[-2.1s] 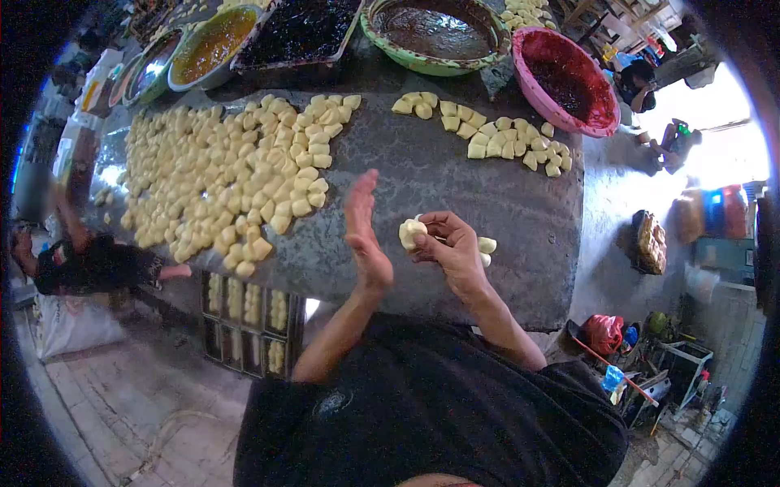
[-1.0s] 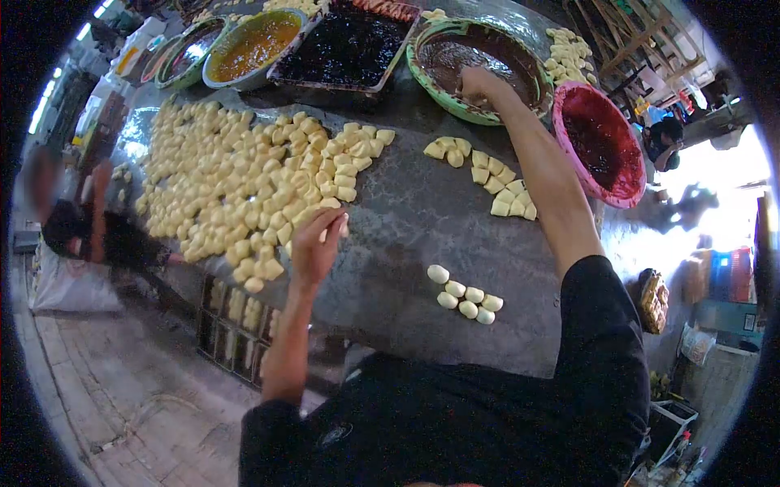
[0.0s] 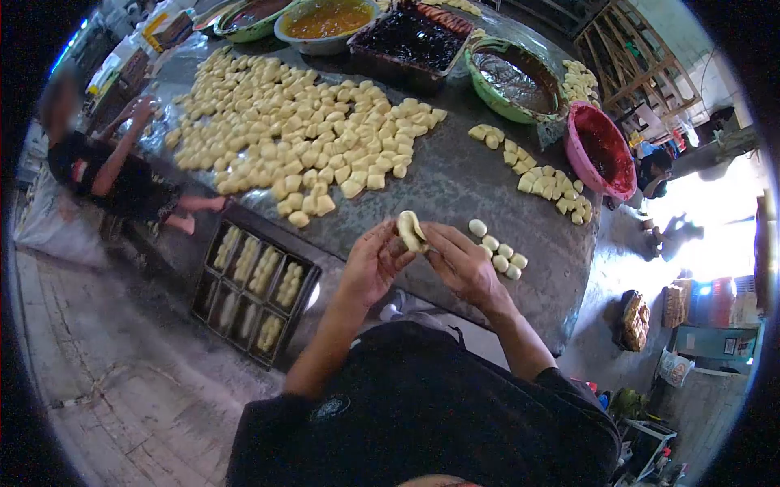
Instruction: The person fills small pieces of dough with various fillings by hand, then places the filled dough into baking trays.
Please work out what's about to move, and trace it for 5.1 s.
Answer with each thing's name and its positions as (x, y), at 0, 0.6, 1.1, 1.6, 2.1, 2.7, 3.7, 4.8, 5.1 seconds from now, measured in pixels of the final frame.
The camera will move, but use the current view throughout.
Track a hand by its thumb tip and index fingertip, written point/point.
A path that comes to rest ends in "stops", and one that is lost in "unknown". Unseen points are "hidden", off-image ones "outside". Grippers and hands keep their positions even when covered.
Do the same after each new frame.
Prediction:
pale dough piece: (412, 231) (305, 399) (302, 412) (319, 374) (437, 298) (498, 237) hidden hidden hidden
left hand: (383, 223)/(404, 224) (310, 393)/(300, 384) (306, 426)/(297, 426) (323, 372)/(311, 351) (425, 297)/(423, 259) (449, 215)/(447, 205) (471, 219)/(477, 209) (487, 255)/(498, 239) (487, 246)/(483, 236)
right hand: (431, 255)/(423, 229) (306, 417)/(315, 398) (304, 414)/(311, 398) (333, 384)/(335, 364) (435, 300)/(439, 287) (495, 250)/(501, 237) (487, 243)/(482, 234) (502, 266)/(505, 245) (494, 249)/(490, 237)

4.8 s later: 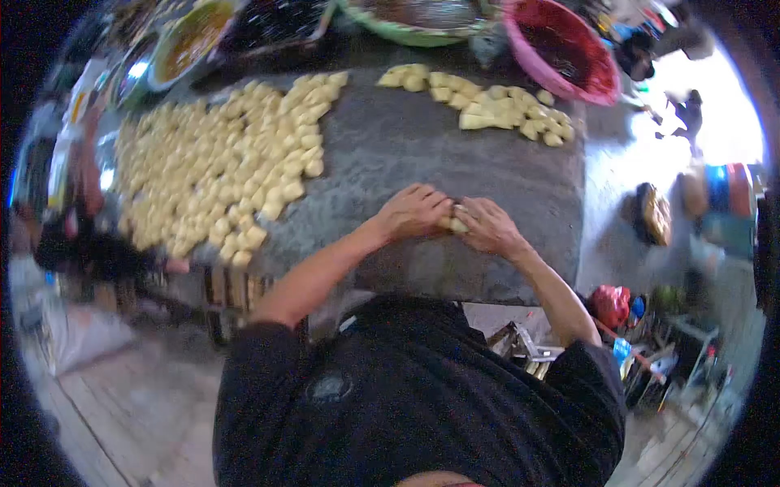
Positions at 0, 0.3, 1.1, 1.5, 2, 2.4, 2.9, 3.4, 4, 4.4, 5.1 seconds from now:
bunch of filled dough balls: (455, 222) (439, 211) (252, 346) (255, 339) stops
pale dough piece: hidden hidden hidden hidden (232, 226) (273, 228) (416, 136) (354, 185) (393, 250) (422, 298) (396, 18)
pale dough piece: hidden hidden hidden hidden hidden hidden (331, 204) (357, 233) (357, 233) (357, 233) (350, 224)
left hand: (441, 226)/(449, 204) (430, 225)/(427, 209) (255, 351)/(244, 345) (256, 359)/(242, 357) (245, 339)/(238, 331) (252, 269)/(239, 247) (329, 206)/(318, 186) (325, 206)/(326, 198) (378, 281)/(363, 217) (445, 359)/(464, 308) (349, 217)/(353, 212)
right hand: (464, 232)/(460, 209) (440, 225)/(433, 210) (254, 345)/(245, 344) (246, 343)/(236, 341) (211, 266)/(203, 258) (237, 257)/(229, 241) (414, 131)/(408, 124) (343, 213)/(337, 193) (351, 241)/(350, 215) (477, 298)/(427, 279) (403, 22)/(394, 23)

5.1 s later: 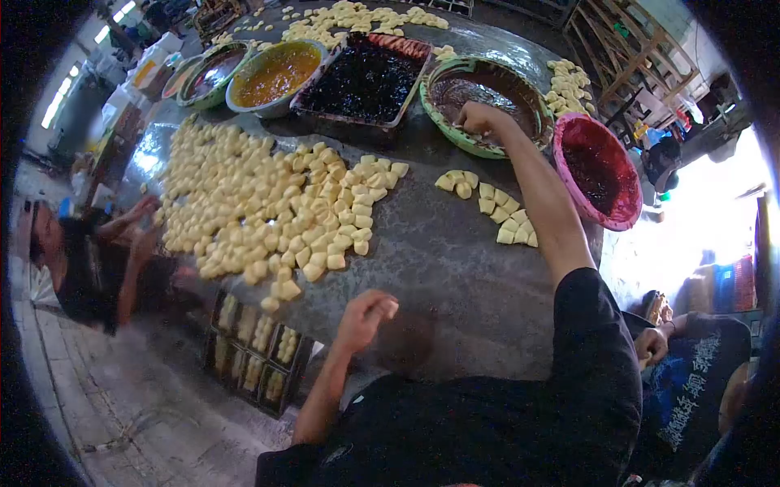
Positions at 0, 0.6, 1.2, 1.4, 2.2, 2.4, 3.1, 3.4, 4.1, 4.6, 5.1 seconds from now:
pale dough piece: (461, 118) (371, 260) (295, 397) (278, 429) (262, 449) (288, 424) (394, 314) stops
pale dough piece: (386, 309) hidden hidden hidden outside (238, 481) (340, 362) (410, 333) (470, 267) (456, 118) (401, 196)
pale dough piece: hidden hidden hidden hidden hidden hidden hidden hidden hidden (333, 250) (348, 303)
left hand: (388, 304)/(391, 300) (326, 297)/(338, 281) (252, 446)/(246, 438) (238, 479)/(234, 478) outside (248, 476)/(246, 468) (346, 337)/(340, 307) (416, 341)/(415, 291) (440, 284)/(436, 248) (324, 246)/(327, 236) (350, 266)/(355, 244)
right hand: (468, 129)/(460, 127) (346, 302)/(340, 283) (256, 445)/(262, 439) (224, 477)/(232, 471) outside outside/(251, 476) (408, 355)/(401, 342) (413, 334)/(414, 319) (494, 295)/(474, 263) (466, 125)/(457, 122) (412, 196)/(402, 185)

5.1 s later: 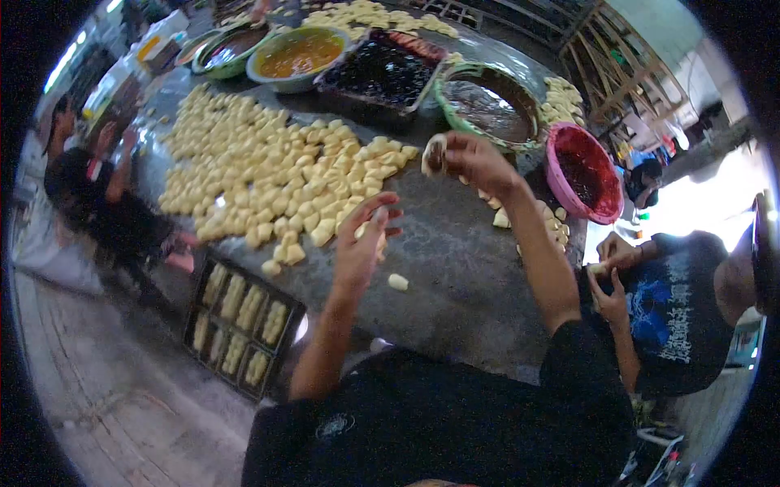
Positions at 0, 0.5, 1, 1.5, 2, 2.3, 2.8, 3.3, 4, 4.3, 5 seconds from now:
pale dough piece: (434, 155) (319, 312) (284, 410) (270, 412) (307, 377) (386, 335) (406, 277) (405, 275) stops
pale dough piece: (379, 243) (289, 352) (236, 445) (246, 428) (258, 409) (337, 349) (431, 300) (507, 252) (504, 223) (480, 111) (411, 210)
pale dough piece: hidden hidden hidden hidden hidden hidden hidden hidden (476, 219) (436, 251) (334, 326)
left hand: (389, 205)/(391, 190) (270, 331)/(288, 327) (241, 454)/(234, 450) (236, 470)/(231, 471) (262, 414)/(262, 409) (358, 360)/(359, 345) (402, 258)/(397, 237) (459, 226)/(463, 233) (497, 254)/(491, 212) (416, 236)/(424, 228) (386, 226)/(393, 212)
right hand: (444, 155)/(432, 148) (321, 352)/(306, 332) (242, 446)/(245, 439) (236, 449)/(237, 441) (277, 421)/(279, 412) (372, 355)/(367, 345) (405, 285)/(400, 271) (520, 254)/(521, 246) (553, 241)/(520, 214) (483, 117)/(479, 111) (432, 206)/(416, 197)

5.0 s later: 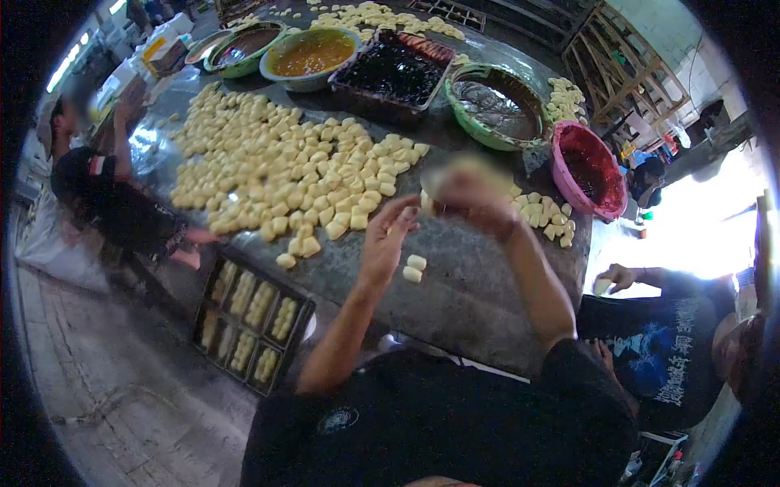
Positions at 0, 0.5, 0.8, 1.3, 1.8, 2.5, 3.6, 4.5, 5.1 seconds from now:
pale dough piece: (428, 200) (341, 317) (319, 378) (313, 396) (361, 358) hidden (428, 283) stops
pale dough piece: (363, 299) (312, 334) (315, 341) (320, 353) (325, 365) hidden (498, 114) (420, 213) (358, 352)
left hand: (406, 214)/(411, 201) (321, 353)/(321, 330) (286, 406)/(281, 400) (286, 441)/(283, 440) (342, 384)/(339, 373) (432, 273)/(433, 244) (377, 198)/(374, 194) (402, 217)/(408, 206) (327, 391)/(326, 380)
right hand: (451, 193)/(435, 186) (337, 349)/(329, 335) (295, 391)/(296, 388) (295, 417)/(295, 411) (354, 388)/(357, 381) (427, 295)/(427, 283) (500, 113)/(501, 106) (441, 210)/(428, 202) (342, 372)/(342, 371)

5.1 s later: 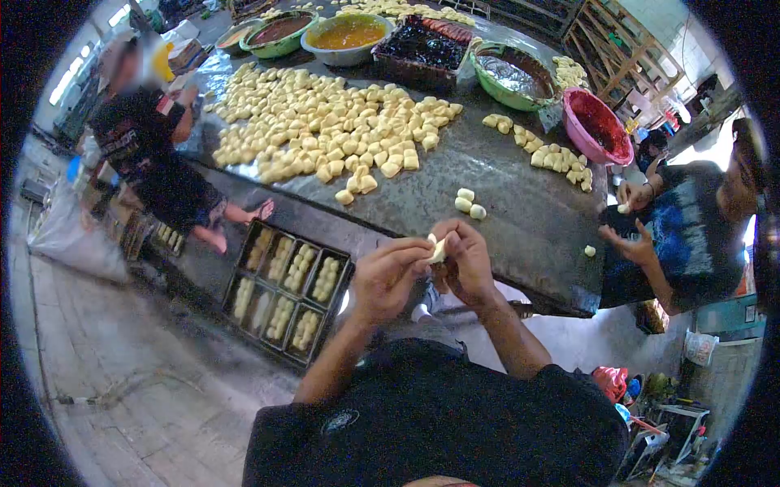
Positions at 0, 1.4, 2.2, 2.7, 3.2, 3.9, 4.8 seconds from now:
pale dough piece: (436, 248) (468, 250) hidden hidden (482, 201) stops
pale dough piece: hidden hidden (491, 174) (544, 161) (520, 80) (504, 78) (373, 284)
pale dough piece: hidden hidden hidden hidden (436, 134) (439, 113) hidden
left hand: (425, 262)/(426, 247) (470, 250)/(471, 241) (473, 135)/(472, 138) (570, 164)/(573, 148) (443, 140)/(440, 130) (456, 103)/(449, 98) (359, 296)/(358, 287)
right hand: (442, 234)/(438, 241) (480, 241)/(480, 233) (502, 176)/(499, 171) (560, 167)/(535, 163) (520, 81)/(520, 77) (511, 81)/(503, 78) (374, 256)/(378, 269)

